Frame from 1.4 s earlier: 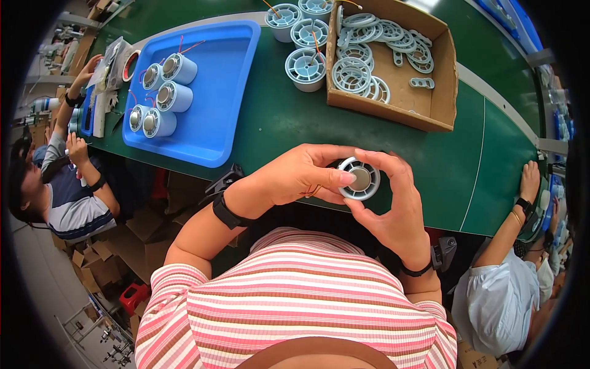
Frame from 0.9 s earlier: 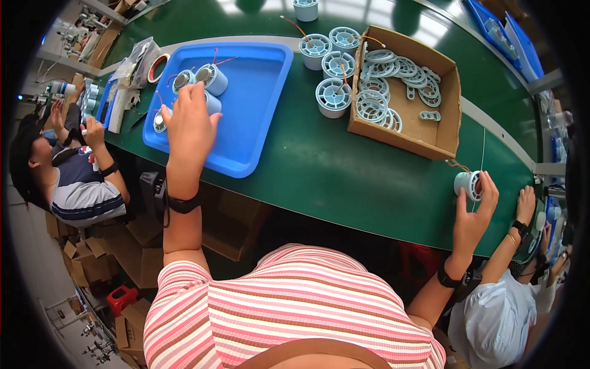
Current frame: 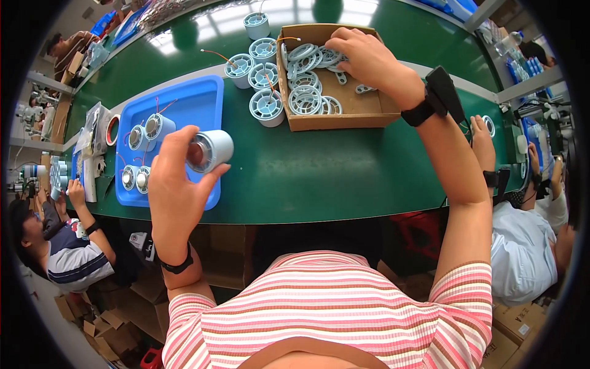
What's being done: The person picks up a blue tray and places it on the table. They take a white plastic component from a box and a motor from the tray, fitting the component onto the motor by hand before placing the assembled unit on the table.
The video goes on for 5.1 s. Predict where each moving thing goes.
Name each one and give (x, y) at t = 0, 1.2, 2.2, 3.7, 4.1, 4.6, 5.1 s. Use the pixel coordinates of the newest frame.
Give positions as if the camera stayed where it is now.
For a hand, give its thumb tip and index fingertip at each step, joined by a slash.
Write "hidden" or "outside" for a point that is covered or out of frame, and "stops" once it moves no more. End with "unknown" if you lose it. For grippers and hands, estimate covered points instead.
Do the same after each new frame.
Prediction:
light blue cylindrical motor: (209, 150) (310, 188) (329, 199) hidden hidden hidden hidden
light blue cylindrical motor: (145, 179) (145, 179) (145, 179) (167, 160) (277, 181) (286, 176) (302, 185)
white spoked plastic ring: hidden (355, 176) (334, 199) hidden hidden hidden hidden
white spoked plastic ring: hidden hidden hidden hidden (336, 70) (355, 174) (358, 178)
left hand: (221, 169)/(198, 132) (318, 207)/(319, 166) (332, 216)/(338, 177) (166, 181)/(163, 146) (270, 200)/(279, 163) (291, 193)/(289, 158) (308, 208)/(310, 168)
right hand: (341, 61)/(338, 55) (349, 194)/(366, 157) (337, 218)/(331, 178) (361, 67)/(357, 61) (362, 71)/(355, 62) (363, 171)/(360, 156) (357, 199)/(355, 167)

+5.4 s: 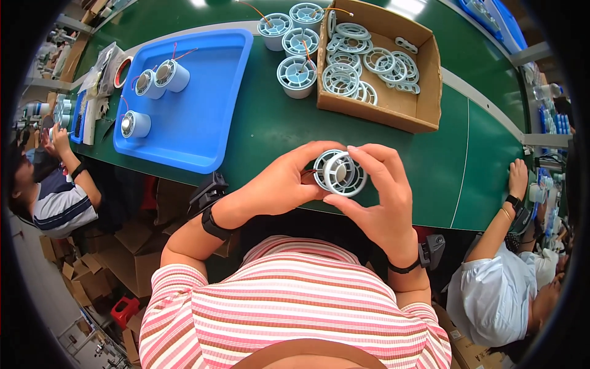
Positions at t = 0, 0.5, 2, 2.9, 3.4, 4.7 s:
light blue cylindrical motor: (332, 170) (337, 175) (488, 159) hidden hidden hidden
light blue cylindrical motor: (171, 76) (171, 76) (286, 146) (323, 165) (340, 175) (340, 173)
white spoked plastic ring: (379, 60) (379, 60) (381, 61) (371, 173) (339, 175) (340, 172)
left hand: (329, 190)/(343, 148) (325, 189)/(343, 152) (284, 158)/(298, 109) (317, 187)/(327, 143) (334, 195)/(347, 151) (333, 179)/(345, 150)
right hand: (334, 196)/(353, 151) (325, 197)/(328, 149) (386, 70)/(388, 64) (358, 191)/(374, 157) (331, 197)/(349, 152) (333, 193)/(349, 152)

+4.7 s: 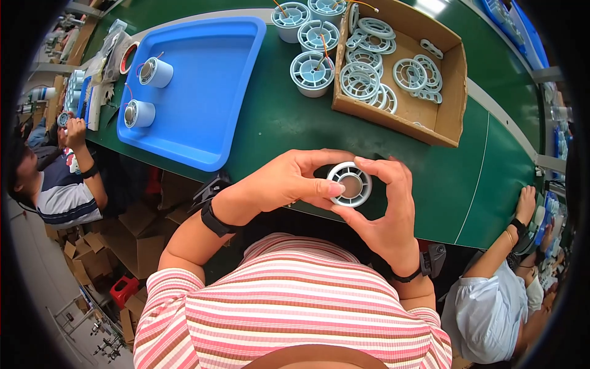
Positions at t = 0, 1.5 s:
light blue cylindrical motor: (156, 72) (317, 159)
white spoked plastic ring: (409, 75) (436, 134)
left hand: (341, 191)/(357, 159) (316, 177)/(327, 131)
right hand: (341, 203)/(362, 164) (423, 151)/(436, 141)

